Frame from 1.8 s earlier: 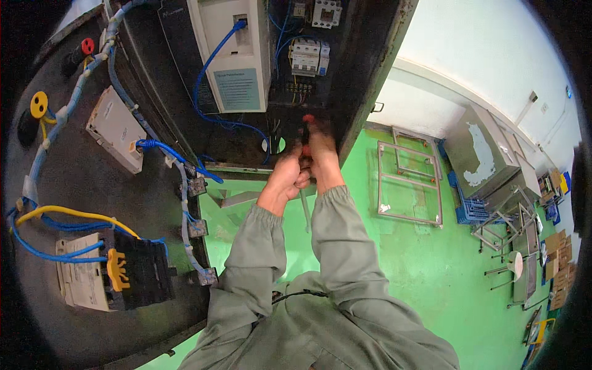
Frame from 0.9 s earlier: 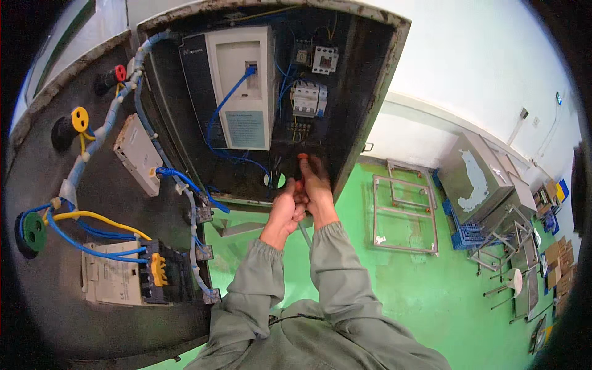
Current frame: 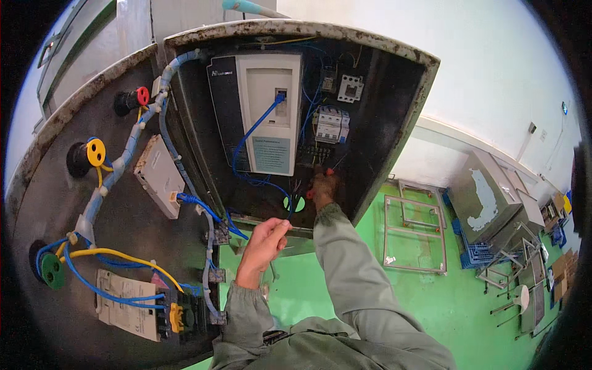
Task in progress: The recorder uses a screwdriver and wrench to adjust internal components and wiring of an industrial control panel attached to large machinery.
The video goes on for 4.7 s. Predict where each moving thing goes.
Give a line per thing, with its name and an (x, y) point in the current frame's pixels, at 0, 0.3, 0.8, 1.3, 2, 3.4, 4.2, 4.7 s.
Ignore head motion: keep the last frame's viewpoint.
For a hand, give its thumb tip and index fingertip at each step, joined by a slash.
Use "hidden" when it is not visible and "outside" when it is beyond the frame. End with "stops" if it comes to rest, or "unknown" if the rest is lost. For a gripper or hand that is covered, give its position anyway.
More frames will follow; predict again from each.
orange and black screwdriver: (327, 174) (327, 177) (328, 215) (349, 304) (330, 268) (343, 282) (324, 289) (307, 294)
silver combination wrench: (272, 265) (274, 267) (265, 266) (271, 286) (275, 295) hidden hidden (336, 278)
left hand: (286, 221)/(291, 230) (290, 225)/(294, 232) (278, 224)/(280, 233) (278, 251)/(281, 257) (288, 264)/(289, 266) (299, 329)/(298, 332) (305, 276)/(325, 282) (286, 283)/(306, 285)
right hand: (316, 170)/(318, 170) (318, 176)/(322, 174) (319, 219)/(321, 218) (345, 310)/(348, 309) (327, 263)/(324, 261) (330, 276)/(330, 275) (338, 278)/(326, 276) (345, 279)/(340, 283)

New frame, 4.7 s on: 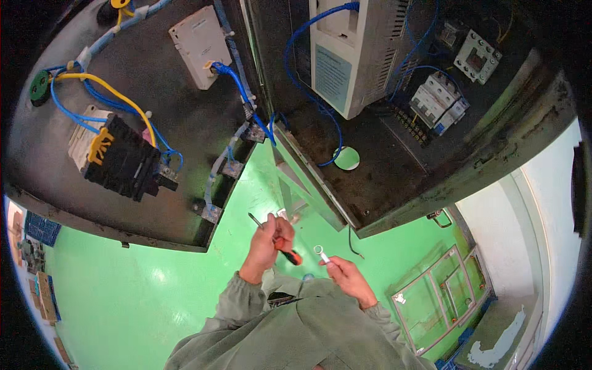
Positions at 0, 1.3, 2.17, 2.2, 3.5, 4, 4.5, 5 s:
orange and black screwdriver: (278, 242) (328, 278) (377, 275) (377, 273) (366, 273) (360, 271) (390, 262) hidden
silver combination wrench: (325, 259) (320, 209) (360, 153) (360, 154) (353, 169) (317, 160) (341, 162) (335, 157)
left hand: (271, 216)/(287, 236) (317, 241)/(306, 230) (371, 148)/(370, 149) (371, 149)/(369, 149) (362, 164)/(363, 154) (311, 151)/(309, 143) (338, 147)/(340, 138) (332, 142)/(334, 135)
right hand: (330, 269)/(324, 266) (331, 289)/(327, 274) (369, 280)/(369, 278) (369, 279)/(369, 277) (360, 278)/(361, 276) (357, 279)/(358, 276) (379, 255)/(380, 248) (442, 175)/(430, 170)

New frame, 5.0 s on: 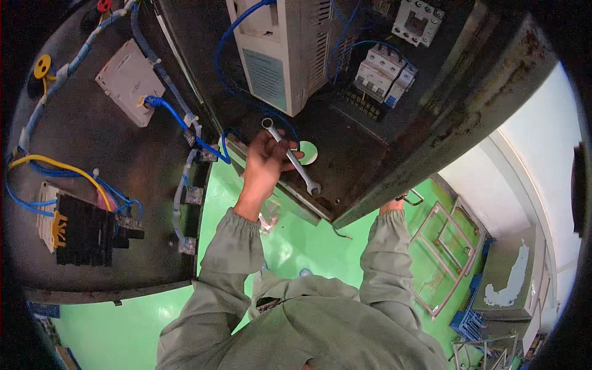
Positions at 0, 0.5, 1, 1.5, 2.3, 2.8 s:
silver combination wrench: (291, 156) (325, 157) (288, 163) (326, 172) (263, 168) (263, 167)
left hand: (285, 142)/(285, 134) (326, 142)/(333, 135) (286, 151)/(285, 142) (325, 183)/(319, 171) stops

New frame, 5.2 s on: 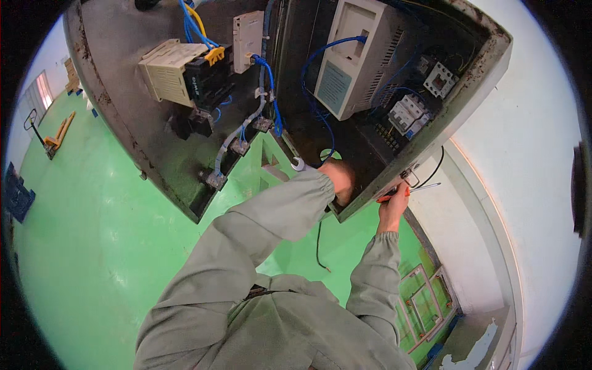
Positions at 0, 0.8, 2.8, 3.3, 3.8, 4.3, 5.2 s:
silver combination wrench: (305, 167) (299, 159) (279, 168) (310, 162) (349, 165) (306, 181) (193, 258)
left hand: (334, 192)/(336, 187) (327, 185)/(327, 177) (335, 198)/(333, 193) (352, 183)/(349, 178) (368, 191)/(367, 187) (347, 186)/(346, 183) (187, 235)/(194, 239)
right hand: (408, 180)/(399, 179) (401, 168)/(390, 162) (397, 193)/(391, 186) (396, 165)/(385, 166) (395, 149)/(387, 147) (393, 175)/(385, 167) (390, 205)/(388, 198)

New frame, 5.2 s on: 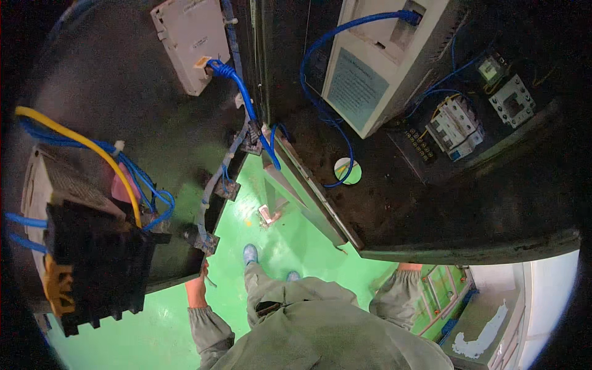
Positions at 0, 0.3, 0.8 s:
silver combination wrench: (207, 278) (211, 269) (220, 250)
left hand: (197, 255)/(206, 256) (191, 230)/(200, 230) (206, 218)/(218, 218)
right hand: (418, 217)/(416, 207) (427, 214)/(426, 206) (429, 226)/(426, 225)

